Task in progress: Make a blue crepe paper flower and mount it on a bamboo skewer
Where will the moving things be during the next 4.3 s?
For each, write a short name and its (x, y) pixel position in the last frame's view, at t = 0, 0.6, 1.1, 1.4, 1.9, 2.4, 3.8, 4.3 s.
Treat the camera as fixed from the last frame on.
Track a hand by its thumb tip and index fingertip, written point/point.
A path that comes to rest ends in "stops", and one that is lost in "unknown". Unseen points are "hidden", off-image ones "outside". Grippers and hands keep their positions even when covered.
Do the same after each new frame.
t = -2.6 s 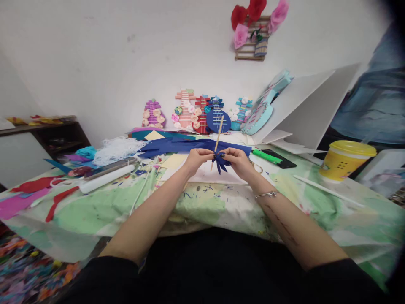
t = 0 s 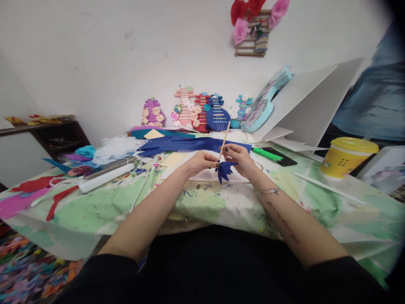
blue crepe paper flower: (223, 170) (222, 170) (222, 168) (222, 168) (221, 167) (220, 167) (221, 169) (218, 159)
bamboo skewer: (223, 144) (224, 145) (224, 146) (224, 146) (226, 144) (227, 144) (232, 143) (240, 139)
left hand: (222, 167)/(222, 165) (222, 166)/(220, 165) (222, 165)/(218, 164) (222, 166)/(217, 165) (219, 164)/(219, 162) (219, 164)/(218, 163) (219, 163)/(219, 163) (214, 153)/(212, 152)
right hand: (225, 149)/(223, 149) (223, 152)/(223, 151) (221, 155)/(221, 154) (220, 155)/(222, 154) (221, 153)/(223, 152) (221, 154)/(223, 150) (229, 145)/(231, 142) (240, 141)/(242, 137)

